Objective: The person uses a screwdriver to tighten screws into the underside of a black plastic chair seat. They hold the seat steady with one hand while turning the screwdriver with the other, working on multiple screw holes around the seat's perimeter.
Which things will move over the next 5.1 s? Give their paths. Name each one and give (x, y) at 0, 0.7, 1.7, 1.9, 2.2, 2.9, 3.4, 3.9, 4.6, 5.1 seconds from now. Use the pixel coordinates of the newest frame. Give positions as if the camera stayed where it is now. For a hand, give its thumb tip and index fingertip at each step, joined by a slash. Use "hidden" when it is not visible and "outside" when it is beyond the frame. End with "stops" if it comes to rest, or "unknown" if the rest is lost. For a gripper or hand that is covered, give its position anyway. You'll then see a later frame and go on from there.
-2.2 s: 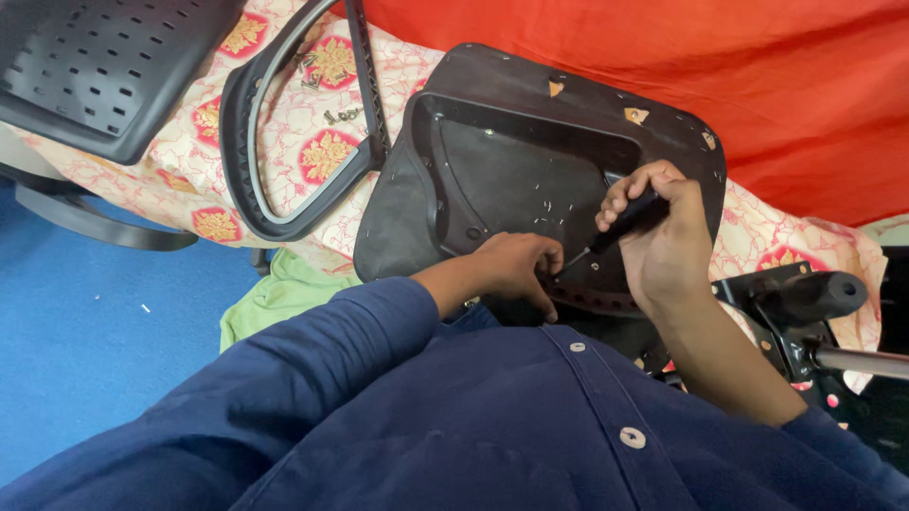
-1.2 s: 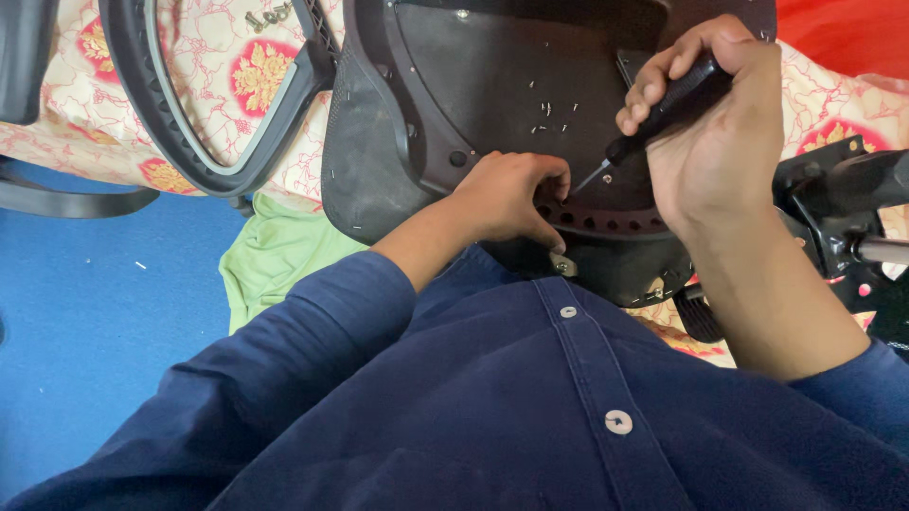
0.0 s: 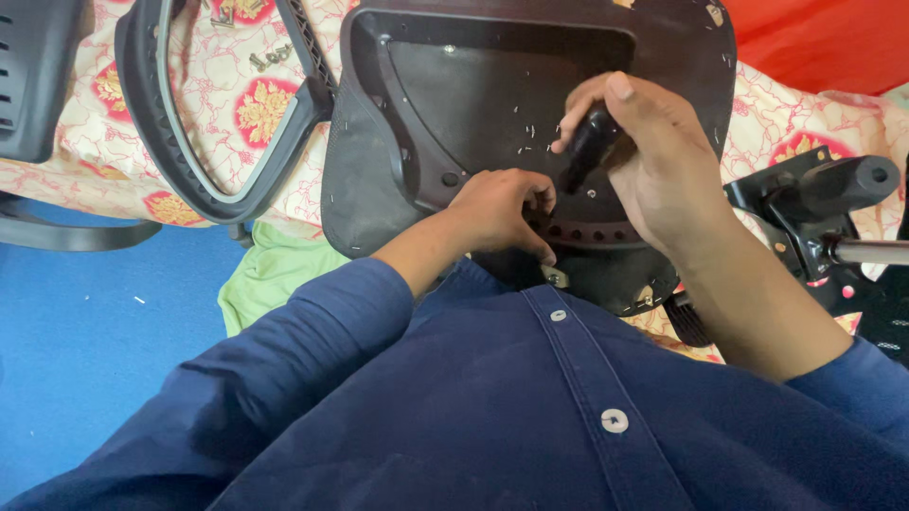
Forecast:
black-handled screwdriver: (585, 153) (605, 163) (578, 181) (583, 176) (595, 179) (603, 182) (602, 182) (625, 180) (649, 182) (726, 153)
black plastic loop armrest: (511, 125) (505, 141) (519, 146) (517, 146) (519, 148) (520, 146) (520, 146) (522, 146) stops
left hand: (546, 264)/(537, 217) (545, 272)/(540, 223) (547, 277)/(539, 228) (547, 275)/(544, 226) (542, 273)/(541, 228) (544, 272)/(540, 230) (543, 273)/(540, 230) (548, 271)/(541, 235) (549, 270)/(542, 232) (548, 262)/(547, 214)
right hand: (628, 83)/(587, 117) (646, 81)/(599, 120) (604, 108)/(586, 125) (621, 101)/(575, 135) (639, 100)/(602, 129) (645, 100)/(622, 129) (643, 104)/(620, 130) (687, 86)/(659, 114) (718, 92)/(690, 115) (865, 80)/(828, 120)

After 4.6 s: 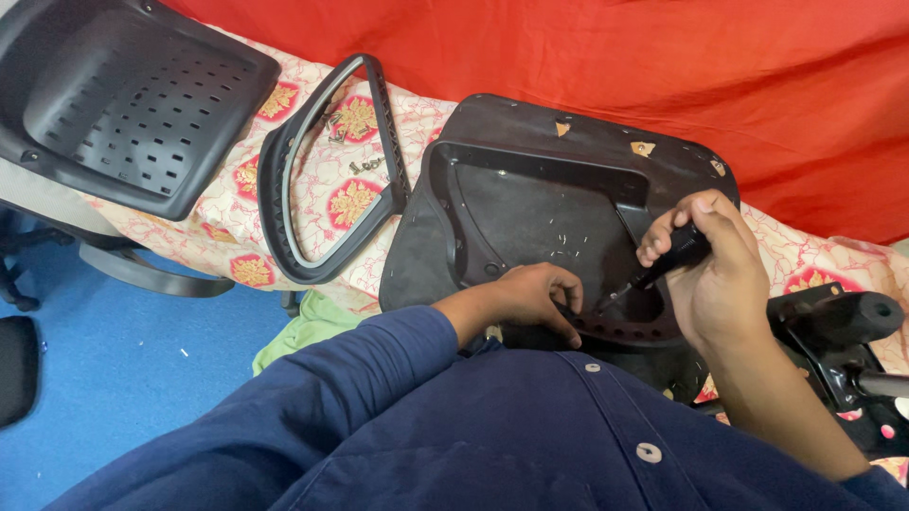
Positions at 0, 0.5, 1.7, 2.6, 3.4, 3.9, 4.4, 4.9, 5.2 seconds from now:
black-handled screwdriver: (656, 267) (722, 254) (709, 273) (739, 286) (714, 286) (605, 241) (585, 236) (563, 231) (573, 231)
black plastic loop armrest: (554, 240) (555, 237) (566, 232) (567, 235) (569, 238) (573, 246) (573, 240) (586, 244) (584, 245)
left hand: (575, 347)/(570, 315) (575, 341)/(574, 301) (597, 304)/(586, 306) (560, 280)/(533, 249) (517, 333)/(522, 275) (524, 338)/(532, 279) stops
right hand: (702, 203)/(684, 219) (821, 206)/(799, 233) (796, 240)/(771, 257) (832, 241)/(807, 252) (783, 241)/(766, 253) (636, 194)/(624, 214) (603, 192)/(596, 212) (568, 183)/(560, 206) (583, 182)/(563, 220)

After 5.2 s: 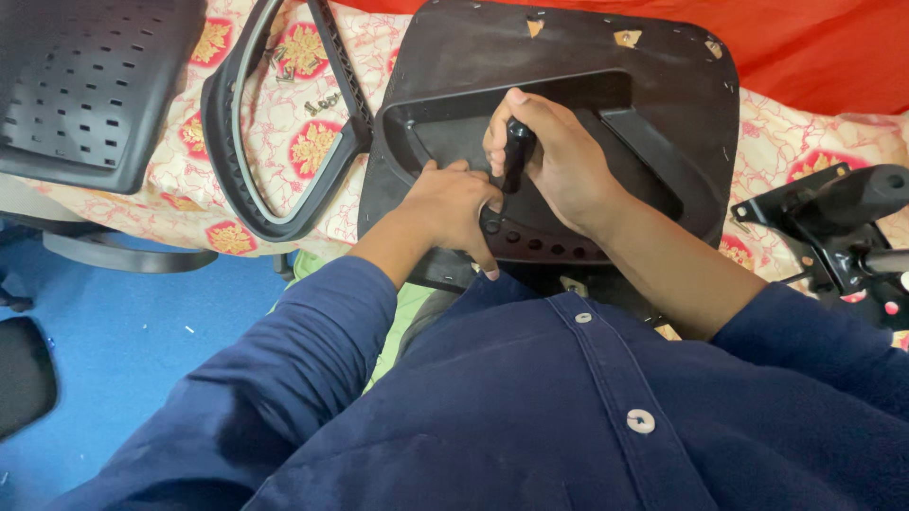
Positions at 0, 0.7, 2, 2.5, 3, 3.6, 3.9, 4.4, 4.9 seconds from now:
black-handled screwdriver: (514, 159) (522, 164) (485, 181) (480, 202) (486, 185) (485, 185) (494, 184) (490, 183) (487, 186)
right hand: (517, 95)/(501, 146) (525, 107)/(524, 131) (474, 133)/(473, 148) (464, 154)/(469, 198) (481, 146)/(465, 157) (486, 145)/(470, 136) (497, 135)/(480, 151) (488, 133)/(473, 176) (481, 146)/(475, 164)

